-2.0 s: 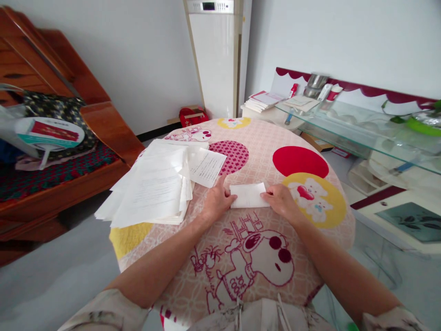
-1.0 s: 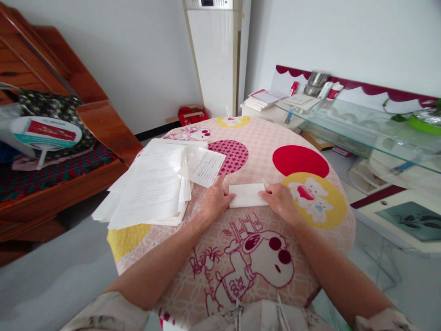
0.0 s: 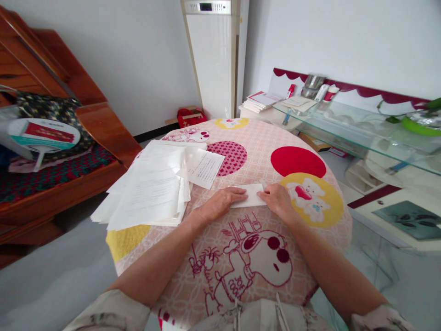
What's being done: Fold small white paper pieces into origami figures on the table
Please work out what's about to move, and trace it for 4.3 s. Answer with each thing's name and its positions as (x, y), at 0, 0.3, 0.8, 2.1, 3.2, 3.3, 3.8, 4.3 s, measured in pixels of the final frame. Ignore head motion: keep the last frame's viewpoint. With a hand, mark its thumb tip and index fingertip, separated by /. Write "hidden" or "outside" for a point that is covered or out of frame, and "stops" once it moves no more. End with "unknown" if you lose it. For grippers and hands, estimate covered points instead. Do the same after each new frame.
left hand: (234, 201)/(249, 198) (237, 207)/(251, 203) (233, 208)/(250, 208) (234, 200)/(245, 203) (235, 195)/(245, 190) (235, 195)/(245, 189) (234, 192)/(243, 187) (231, 191)/(240, 188)
right hand: (261, 193)/(264, 200) (264, 191)/(264, 195) (257, 204)/(254, 206) (251, 205)/(246, 208) (229, 206)/(238, 203) (228, 204)/(238, 202) (243, 211)/(241, 213) (241, 210)/(240, 211)

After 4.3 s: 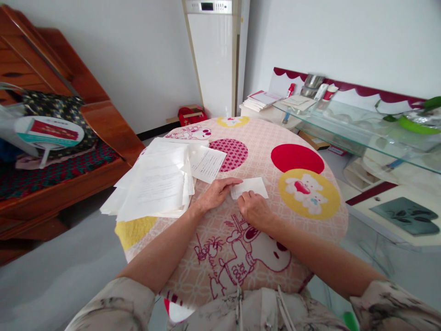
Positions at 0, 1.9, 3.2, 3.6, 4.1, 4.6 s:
left hand: (233, 185)/(242, 182) (238, 192)/(236, 185) (239, 196)/(253, 194) (244, 204)/(255, 200) (241, 203)/(254, 201) (240, 202)/(255, 199)
right hand: (243, 204)/(241, 205) (258, 194)/(253, 193) (258, 193)/(254, 196) (262, 192)/(258, 192) (264, 197)/(265, 200) (260, 197)/(264, 199)

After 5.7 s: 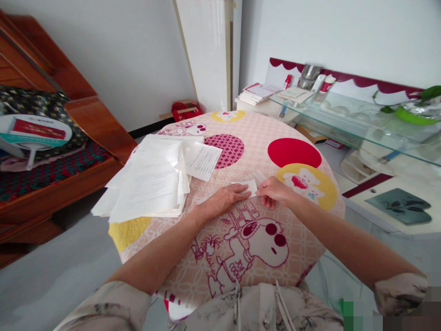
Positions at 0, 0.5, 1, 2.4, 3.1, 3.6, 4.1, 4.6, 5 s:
small folded white paper: (249, 188) (248, 188) (248, 188) (245, 188) (244, 183) (248, 188) (240, 191) stops
left hand: (238, 198)/(251, 194) (240, 200)/(252, 198) (237, 199)/(249, 199) (226, 187)/(233, 189) (237, 195)/(242, 197) (235, 196)/(238, 201) (230, 204)/(237, 206) (235, 199)/(233, 203) (232, 194)/(229, 196)
right hand: (256, 195)/(261, 197) (254, 195)/(252, 195) (258, 195)/(255, 197) (258, 185)/(258, 190) (241, 201)/(242, 205) (254, 190)/(256, 195) (247, 198)/(240, 201) (246, 208)/(244, 215) (248, 207)/(248, 215)

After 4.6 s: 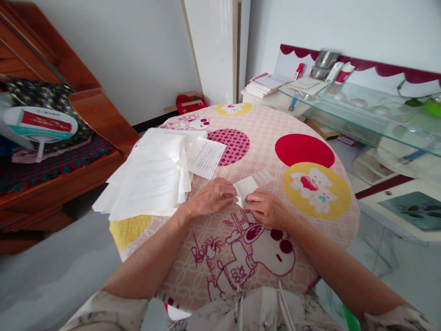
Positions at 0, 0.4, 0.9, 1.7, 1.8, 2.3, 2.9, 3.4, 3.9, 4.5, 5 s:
left hand: (239, 199)/(237, 203) (235, 193)/(232, 196) (233, 194)/(231, 197) (234, 193)/(230, 196) (234, 193)/(230, 195) (234, 193)/(230, 195) (238, 196)/(237, 174) (222, 195)/(233, 176) (232, 197)/(238, 197) stops
right hand: (250, 209)/(247, 216) (253, 208)/(252, 216) (253, 208)/(249, 216) (251, 210)/(247, 215) (251, 210)/(247, 215) (250, 211)/(249, 217) (250, 211)/(258, 219) (249, 210)/(255, 219) (248, 208)/(245, 213) (258, 199)/(253, 202) (261, 199)/(247, 198)

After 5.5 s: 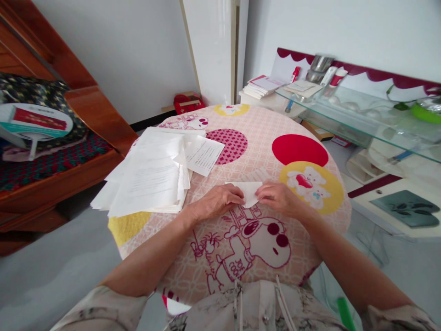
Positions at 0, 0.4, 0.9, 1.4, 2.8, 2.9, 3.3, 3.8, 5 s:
left hand: (239, 202)/(246, 207) (237, 207)/(246, 214) (236, 208)/(246, 215) (237, 209)/(249, 212) stops

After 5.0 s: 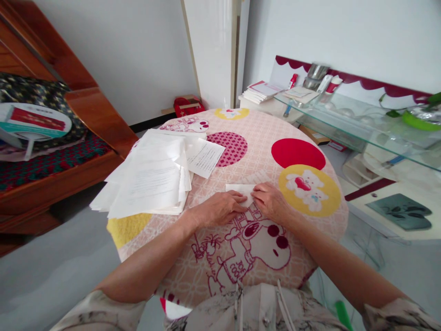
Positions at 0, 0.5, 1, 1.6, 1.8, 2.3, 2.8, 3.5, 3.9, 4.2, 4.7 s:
left hand: (239, 213)/(248, 215) (242, 216)/(248, 215) (243, 216)/(248, 215) (243, 217)/(247, 216) (244, 217)/(248, 217) (241, 217)/(244, 219) (243, 218)/(239, 220) (236, 202)/(246, 197) (236, 205)/(247, 200) (237, 204)/(244, 202) (236, 205)/(246, 198)
right hand: (254, 197)/(251, 202) (250, 189)/(245, 188) (252, 188)/(245, 189) (253, 188)/(252, 195) (250, 190)/(248, 196) (246, 197)/(247, 203) (247, 200)/(247, 205) (250, 206)/(251, 214) (254, 191)/(252, 194) (251, 192)/(250, 195) (265, 188)/(265, 190)

